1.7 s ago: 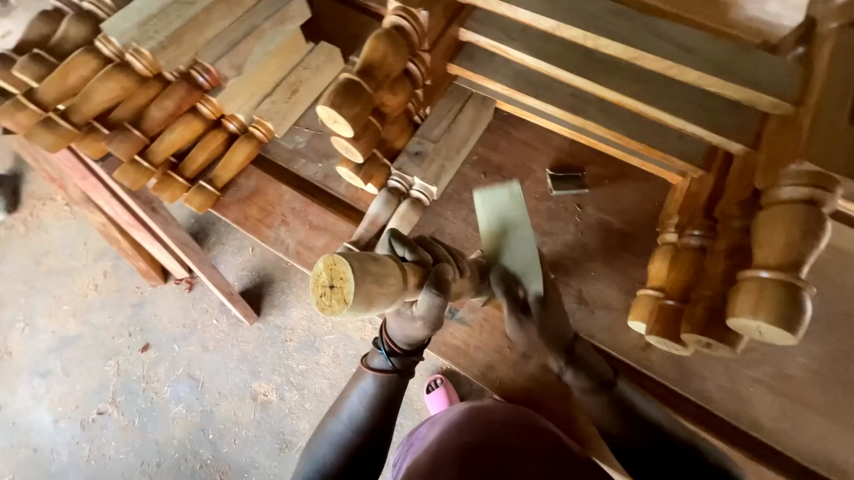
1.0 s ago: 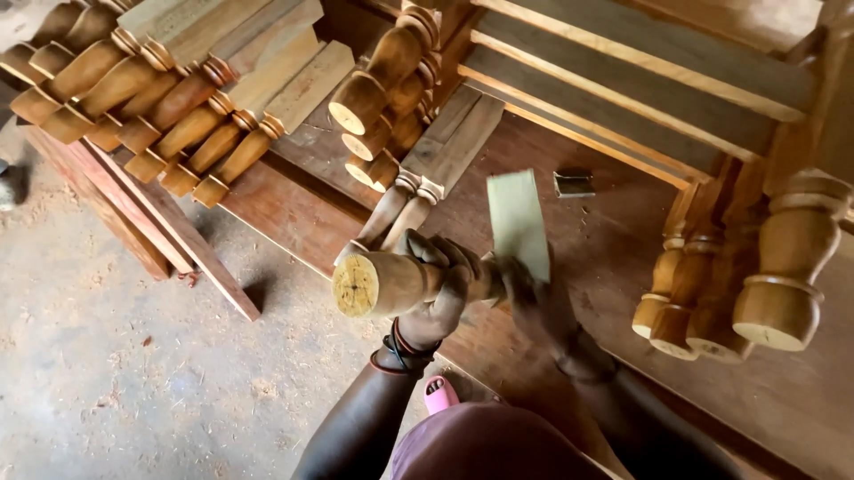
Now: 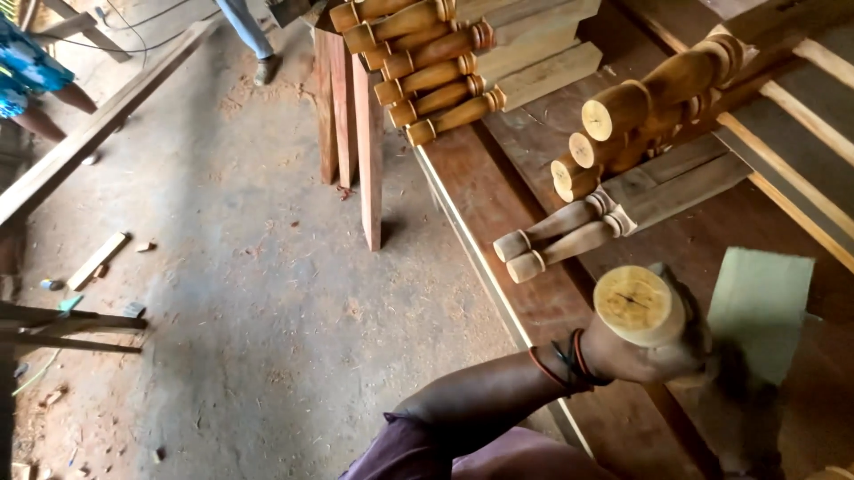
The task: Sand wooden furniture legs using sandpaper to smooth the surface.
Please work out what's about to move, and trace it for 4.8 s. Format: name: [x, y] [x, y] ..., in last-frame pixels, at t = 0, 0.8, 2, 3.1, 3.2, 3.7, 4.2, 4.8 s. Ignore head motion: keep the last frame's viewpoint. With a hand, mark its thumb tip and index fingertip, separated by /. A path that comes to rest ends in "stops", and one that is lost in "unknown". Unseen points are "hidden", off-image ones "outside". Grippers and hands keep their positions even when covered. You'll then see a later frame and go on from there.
turned wooden furniture leg: [654, 320] [643, 339] [736, 392] [670, 364] [681, 370] [672, 388] [704, 391] [702, 401]
pale green sandpaper sheet: [758, 315] [764, 300] [781, 362] [745, 364] [745, 330] [740, 300] [741, 373] [774, 367]
left hand: [681, 370]/[689, 319] [622, 335]/[652, 312] outside [663, 334]/[656, 346] [682, 352]/[678, 349] [701, 380]/[711, 379] [734, 398]/[727, 379] [741, 409]/[726, 393]
right hand: [710, 362]/[714, 351] [718, 356]/[718, 333] [752, 404]/[798, 359] [714, 395]/[775, 365] [711, 372]/[777, 348] [718, 342]/[757, 316] [698, 411]/[714, 394] [738, 398]/[812, 374]

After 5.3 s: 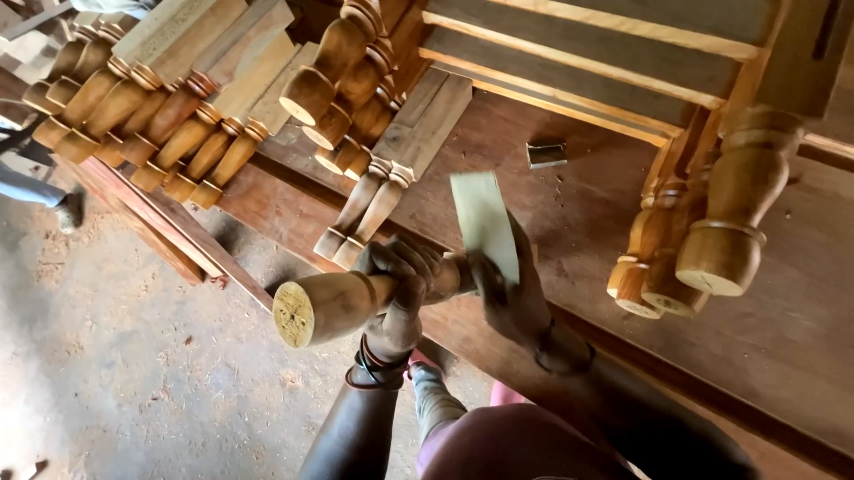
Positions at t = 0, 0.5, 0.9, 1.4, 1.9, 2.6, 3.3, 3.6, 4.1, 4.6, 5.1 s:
turned wooden furniture leg: [390, 289] [391, 289] [401, 301] [406, 304] [404, 313] [379, 319] [417, 344] [425, 345] [443, 264] [279, 196] [412, 216]
pale green sandpaper sheet: [486, 225] [496, 257] [499, 180] [481, 215] [481, 222] [489, 216] [445, 265] [451, 259] [561, 237] [639, 283] [626, 296]
left hand: [424, 277]/[410, 272] [422, 279]/[409, 272] [430, 297]/[430, 261] [440, 293]/[419, 281] [435, 294]/[413, 282] [324, 342]/[335, 324] [413, 397]/[421, 390] [454, 346]/[427, 312] [447, 290]/[409, 254] [370, 295]/[286, 227] [465, 285]/[416, 228]
right hand: [479, 266]/[506, 219] [478, 261]/[506, 215] [490, 232]/[500, 209] [480, 266]/[485, 239] [476, 264]/[495, 219] [480, 249]/[474, 246] [446, 278]/[454, 276] [461, 277]/[462, 275] [562, 281]/[546, 280] [638, 309]/[578, 306] [628, 289]/[580, 297]

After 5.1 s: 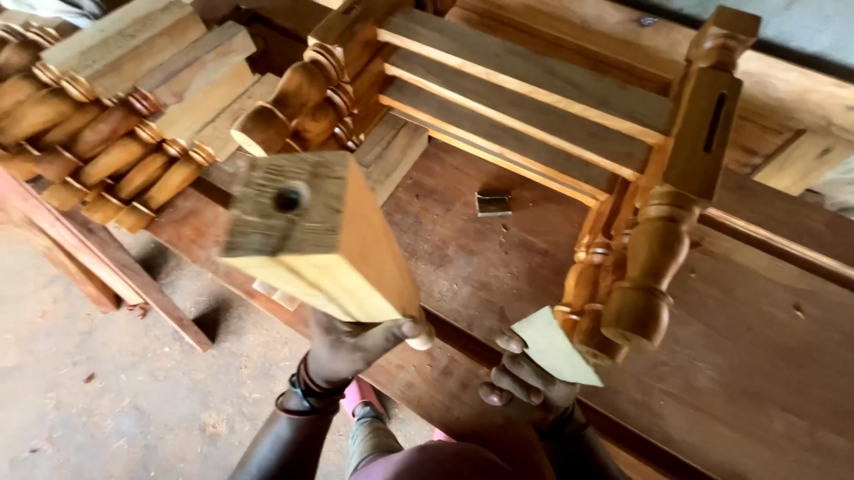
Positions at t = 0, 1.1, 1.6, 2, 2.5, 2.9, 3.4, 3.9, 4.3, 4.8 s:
turned wooden furniture leg: [358, 260] [388, 314] [280, 258] [255, 269] [248, 295] [268, 309] [270, 299] [292, 301] [309, 312] [317, 316]
pale green sandpaper sheet: [555, 347] [491, 320] [506, 274] [417, 255] [393, 258] [406, 258] [412, 265] [414, 253] [426, 273] [427, 264]
left hand: [407, 331]/[361, 272] [423, 366]/[415, 331] [358, 295]/[340, 273] [311, 278]/[280, 255] [308, 299]/[297, 286] [331, 317]/[328, 308] [326, 309]/[321, 300] [349, 321]/[344, 303] [353, 321]/[350, 308] [350, 322]/[369, 318]
right hand: [557, 340]/[515, 346] [498, 273]/[462, 320] [489, 283]/[481, 295] [393, 274]/[389, 290] [364, 280]/[365, 294] [378, 287]/[376, 292] [382, 298]/[377, 279] [388, 288]/[382, 286] [396, 299]/[393, 290] [398, 307]/[395, 292]

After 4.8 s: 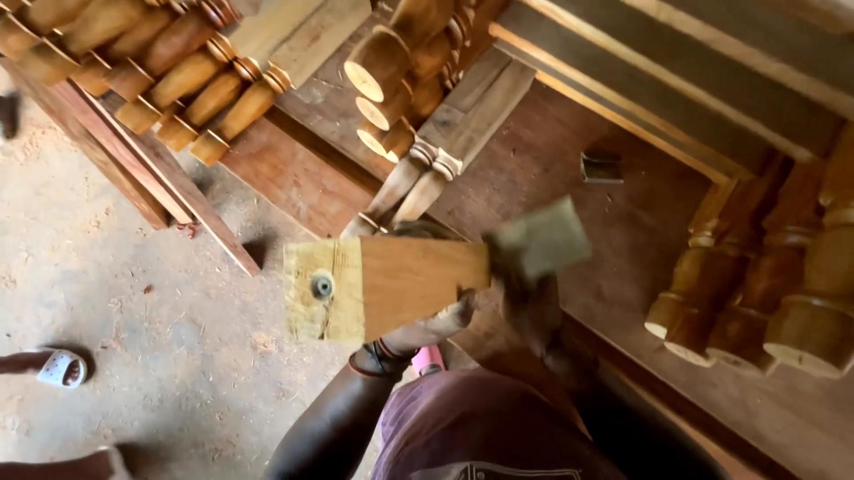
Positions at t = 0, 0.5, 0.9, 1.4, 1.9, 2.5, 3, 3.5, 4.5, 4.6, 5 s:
turned wooden furniture leg: [407, 280] [402, 270] [403, 282] [404, 282] [400, 271] [394, 278] [409, 292] [386, 273] [399, 284] [396, 286] [407, 298]
pale green sandpaper sheet: [539, 240] [527, 225] [530, 247] [535, 240] [516, 212] [544, 196] [524, 220] [525, 249] [521, 226] [529, 260] [533, 267]
left hand: [440, 289]/[463, 289] [443, 288]/[461, 286] [437, 284]/[445, 282] [432, 284]/[454, 287] [443, 290]/[449, 280] [454, 308]/[427, 233] [451, 303]/[450, 270] [450, 291]/[438, 243] [447, 298]/[450, 274] [448, 291]/[452, 271] [460, 297]/[460, 270]
right hand: [502, 283]/[498, 267] [498, 261]/[496, 241] [499, 271]/[488, 265] [501, 267]/[494, 252] [491, 250]/[480, 252] [505, 224]/[501, 245] [495, 256]/[485, 261] [492, 270]/[487, 254] [488, 260]/[482, 262] [491, 265]/[482, 255] [497, 282]/[492, 263]

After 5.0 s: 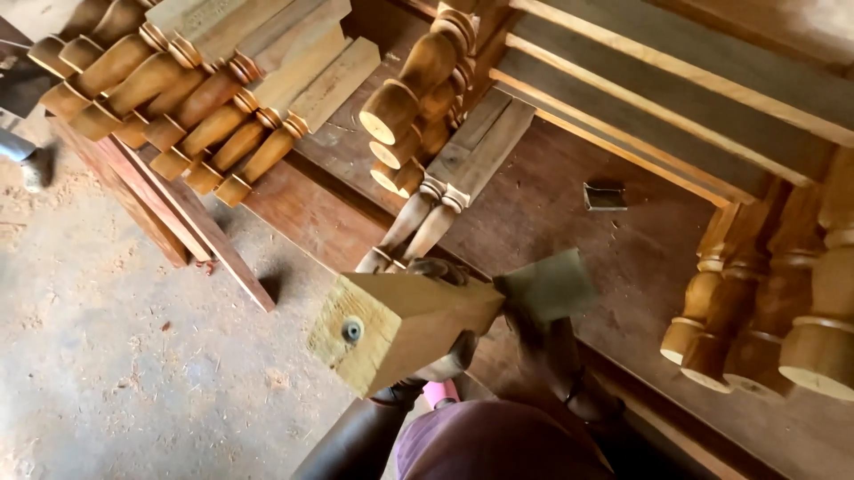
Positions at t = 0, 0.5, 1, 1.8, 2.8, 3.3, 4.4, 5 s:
turned wooden furniture leg: [424, 320] [443, 256] [411, 255] [420, 247] [426, 264] [415, 269] [425, 281] [420, 276]
pale green sandpaper sheet: [544, 288] [549, 215] [542, 249] [546, 257] [544, 225] [537, 237] [539, 238] [544, 261]
left hand: [476, 317]/[475, 291] [473, 279]/[480, 260] [452, 272]/[444, 256] [473, 259]/[453, 230] [475, 284]/[486, 279] [465, 288]/[427, 236] [474, 303]/[448, 244] [480, 294]/[456, 236]
right hand: [510, 303]/[505, 285] [527, 249]/[510, 240] [509, 267]/[503, 251] [509, 276]/[510, 250] [512, 249]/[510, 258] [507, 267]/[505, 258] [510, 268]/[508, 259] [514, 276]/[509, 270]

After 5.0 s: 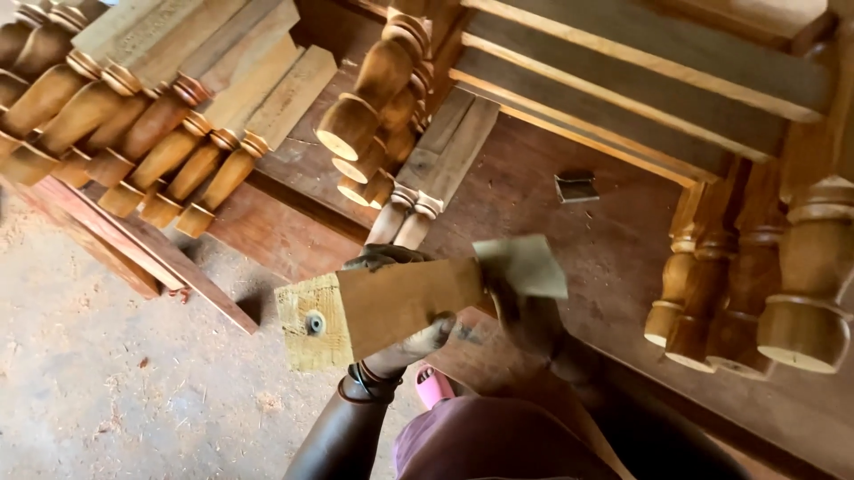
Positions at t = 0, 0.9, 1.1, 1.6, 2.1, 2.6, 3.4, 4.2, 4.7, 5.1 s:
turned wooden furniture leg: [396, 303] [427, 319] [429, 317] [443, 332] [429, 316] [412, 312] [426, 328] [438, 316] [434, 320] [434, 330]
pale green sandpaper sheet: [522, 267] [518, 248] [526, 205] [532, 272] [519, 241] [522, 262] [532, 281] [545, 213] [549, 281] [548, 287]
left hand: [460, 315]/[429, 257] [468, 323]/[421, 263] [482, 337]/[420, 265] [488, 354]/[395, 261] [473, 336]/[397, 244] [461, 340]/[389, 238] [480, 339]/[414, 243] [479, 354]/[428, 261] [476, 331]/[430, 271] [482, 337]/[445, 274]
right hand: [494, 285]/[489, 278] [498, 273]/[495, 267] [500, 237]/[497, 246] [499, 271]/[495, 269] [501, 266]/[495, 267] [499, 270]/[494, 268] [497, 265]/[489, 263] [508, 241]/[505, 248] [521, 294]/[510, 276] [519, 296]/[511, 280]

